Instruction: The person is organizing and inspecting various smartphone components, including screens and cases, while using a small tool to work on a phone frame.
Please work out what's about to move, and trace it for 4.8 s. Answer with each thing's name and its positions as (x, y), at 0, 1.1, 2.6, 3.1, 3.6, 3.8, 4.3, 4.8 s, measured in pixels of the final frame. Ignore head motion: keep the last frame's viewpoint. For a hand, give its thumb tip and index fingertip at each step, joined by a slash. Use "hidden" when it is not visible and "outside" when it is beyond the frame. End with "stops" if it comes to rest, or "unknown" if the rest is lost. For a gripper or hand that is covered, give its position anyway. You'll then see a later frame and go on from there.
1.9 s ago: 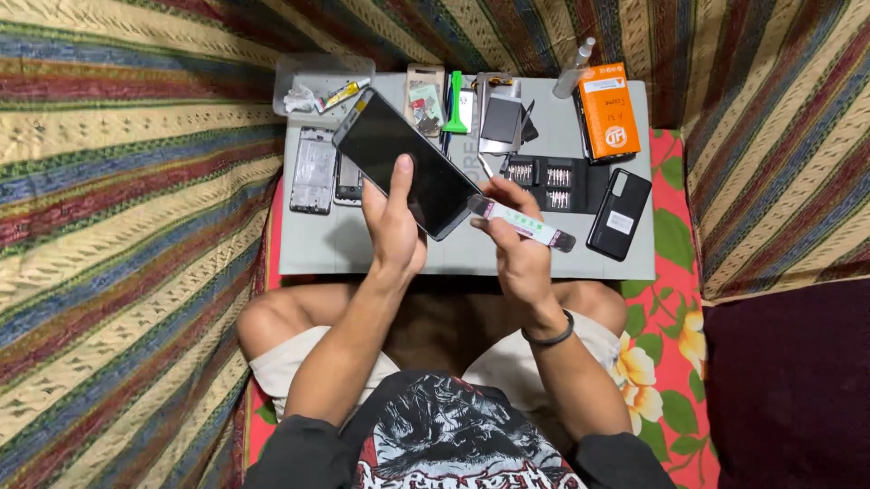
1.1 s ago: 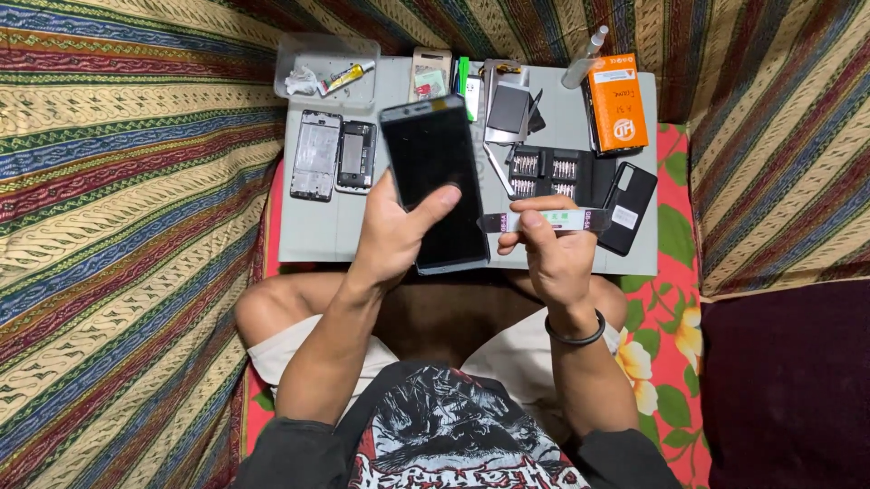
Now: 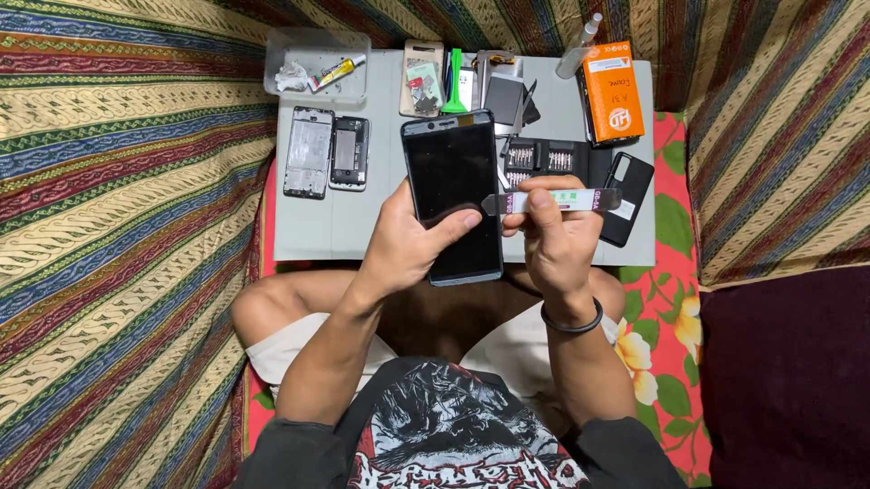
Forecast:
blue-gray smartphone: (453, 197) (461, 206) (456, 231) (463, 233) (463, 236) stops
flat metal pry tool: (552, 201) (554, 178) (508, 213) (507, 201) (503, 199) stops
left hand: (479, 219)/(462, 191) (489, 234)/(476, 204) (483, 203)/(456, 149) (486, 207)/(456, 155) (484, 213)/(452, 161) stops
right hand: (539, 192)/(527, 187) (543, 165)/(529, 160) (521, 215)/(513, 196) (522, 207)/(518, 186) (518, 208)/(512, 182) (517, 202)/(513, 177) (513, 203)/(509, 179) (513, 205)/(504, 177)

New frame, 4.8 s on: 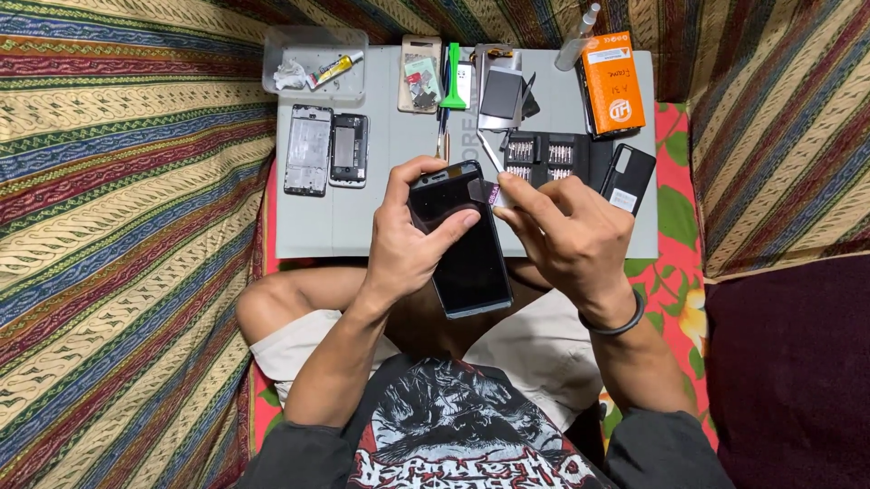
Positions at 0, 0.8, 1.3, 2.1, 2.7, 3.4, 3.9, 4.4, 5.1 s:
blue-gray smartphone: (461, 239) (457, 229) (444, 216) (445, 223) (447, 225) (450, 230) (455, 232) (456, 243) (470, 249)
flat metal pry tool: (495, 194) (496, 187) (491, 193) (489, 194) (489, 192) (493, 187) (509, 203) (513, 215) (562, 193)
left hand: (479, 216)/(444, 164) (474, 213)/(442, 151) (482, 223)/(439, 126) (486, 231)/(447, 143) (488, 233)/(449, 146) (493, 238)/(454, 152) (479, 249)/(471, 155) (479, 266)/(475, 165) (475, 280)/(481, 167)
right hand: (509, 202)/(499, 173) (507, 191)/(501, 167) (494, 201)/(492, 176) (495, 195)/(486, 167) (499, 194)/(489, 167) (506, 189)/(494, 161) (524, 204)/(506, 181) (529, 215)/(512, 194) (552, 196)/(563, 165)

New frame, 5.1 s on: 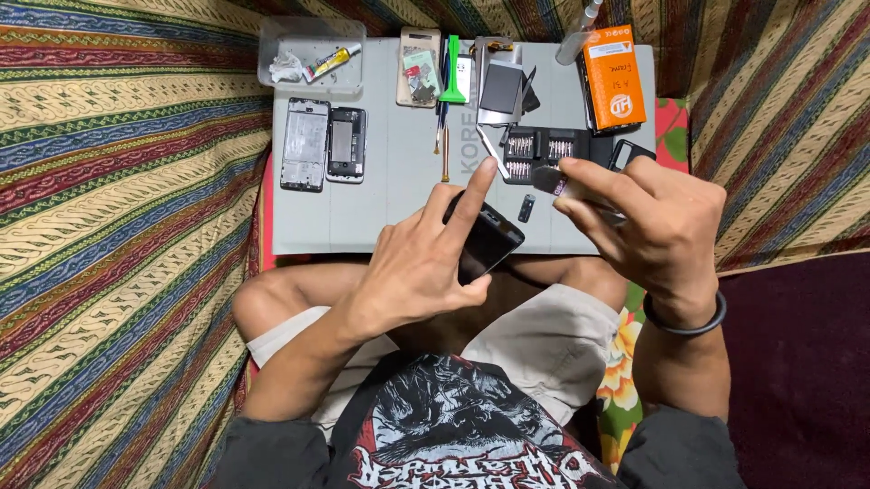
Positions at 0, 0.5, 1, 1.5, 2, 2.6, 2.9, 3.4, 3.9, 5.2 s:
blue-gray smartphone: (473, 244) (454, 242) (452, 239) (458, 239) (463, 247) (480, 252) (481, 254) (482, 250) (408, 166) (402, 145)
flat metal pry tool: (568, 189) (545, 223) (543, 223) (544, 227) (554, 234) (542, 242) (540, 242) (529, 225) (502, 192) (490, 196)
left hand: (478, 276)/(486, 162) (471, 260)/(460, 137) (468, 258)/(459, 142) (468, 259)/(467, 148) (478, 276)/(473, 148) (474, 284)/(505, 178) (483, 283)/(506, 175) (477, 274)/(510, 168) (487, 179)/(545, 141) (343, 152)/(374, 119)
right hand: (558, 191)/(570, 160) (537, 227)/(538, 201) (535, 222)/(535, 199) (537, 231)/(533, 207) (543, 245)/(540, 214) (534, 244)/(535, 223) (536, 243)/(528, 224) (522, 236)/(516, 211) (481, 198)/(489, 218) (485, 200)/(486, 229)

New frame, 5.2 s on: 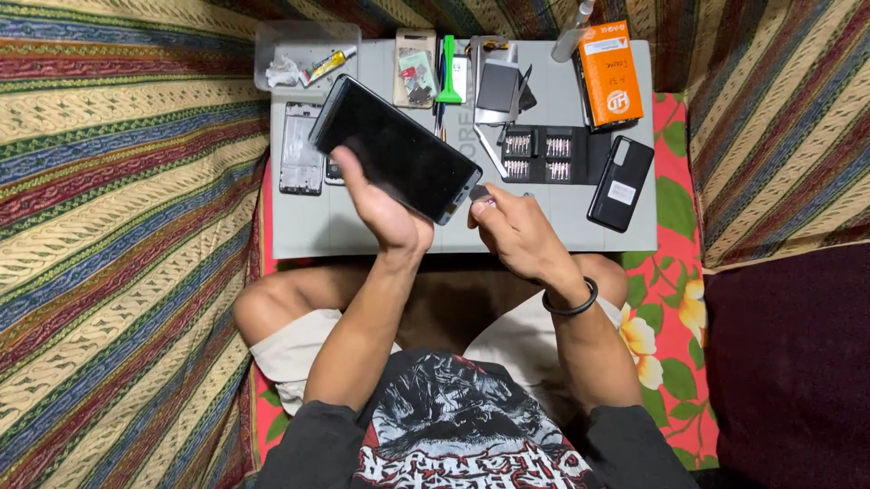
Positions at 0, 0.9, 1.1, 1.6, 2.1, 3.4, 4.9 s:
blue-gray smartphone: (396, 149) (387, 149) (388, 148) (387, 156) (387, 164) stops
flat metal pry tool: (484, 198) (482, 202) (487, 207) (485, 211) (496, 213) (487, 209) (492, 218)
left hand: (336, 157)/(367, 124) (313, 151)/(376, 96) (315, 151)/(377, 97) (303, 161)/(379, 103) (307, 173)/(377, 112) (297, 180)/(359, 128) (301, 173)/(370, 105)
right hand: (478, 201)/(481, 230) (469, 208)/(464, 182) (466, 204)/(468, 186) (468, 215)/(477, 194) (476, 212)/(481, 187) (469, 211)/(464, 181) (476, 220)/(471, 190)

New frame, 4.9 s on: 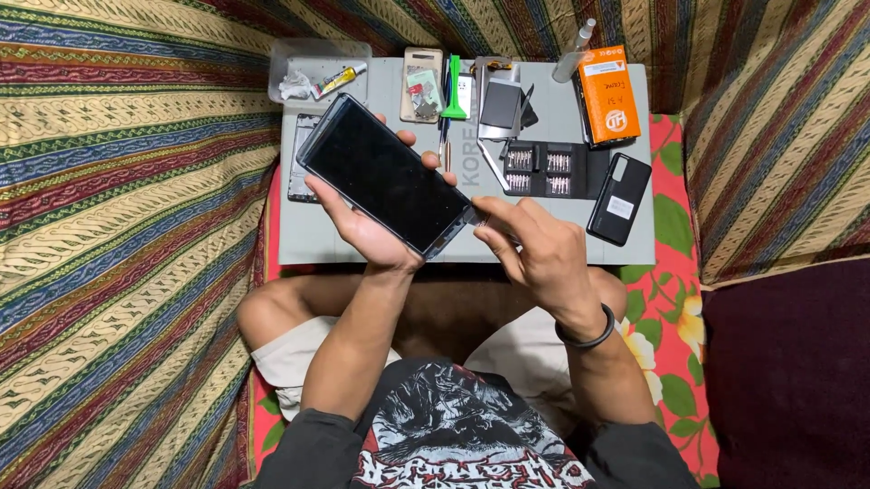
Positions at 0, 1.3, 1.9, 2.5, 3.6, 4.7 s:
blue-gray smartphone: (386, 177) (405, 183) (427, 194) (449, 213) (457, 232) (467, 244)
flat metal pry tool: (492, 225) (505, 233) (505, 222) (506, 205) (512, 199) (518, 180)
left hand: (307, 179)/(375, 115) (330, 168)/(413, 125) (358, 167)/(443, 139) (394, 184)/(461, 169) (409, 191)/(484, 198) (425, 204)/(494, 223)
right hand: (476, 227)/(472, 198) (491, 236)/(487, 213) (494, 226)/(488, 205) (495, 209)/(491, 185) (501, 193)/(498, 173) (507, 177)/(509, 153)

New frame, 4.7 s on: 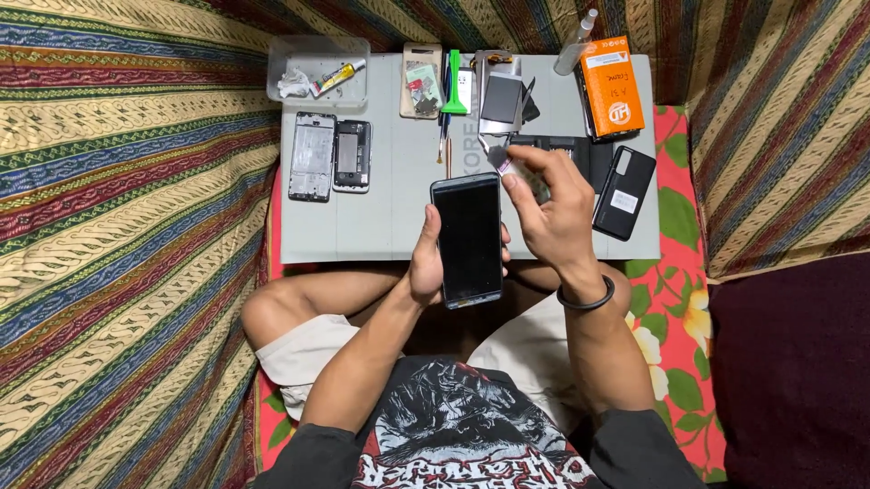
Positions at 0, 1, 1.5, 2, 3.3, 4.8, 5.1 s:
blue-gray smartphone: (468, 240) (436, 190) (433, 195) (417, 196) (412, 198) (415, 176) (415, 176)
flat metal pry tool: (518, 175) (453, 231) (465, 224) (525, 213) (509, 211) (533, 194) (544, 199)
clear glass screen protector: hidden (443, 194) (447, 198) (490, 190) (469, 194) (475, 190) (490, 206)
left hand: (425, 202)/(494, 219) (442, 169)/(433, 162) (433, 162)/(440, 164) (397, 167)/(410, 180) (413, 181)/(388, 172) (463, 203)/(464, 182) (474, 198)/(477, 192)
right hand: (506, 173)/(509, 148) (433, 237)/(442, 205) (440, 236)/(453, 207) (512, 211)/(518, 201) (494, 211)/(499, 202) (516, 198)/(512, 191) (551, 198)/(530, 199)

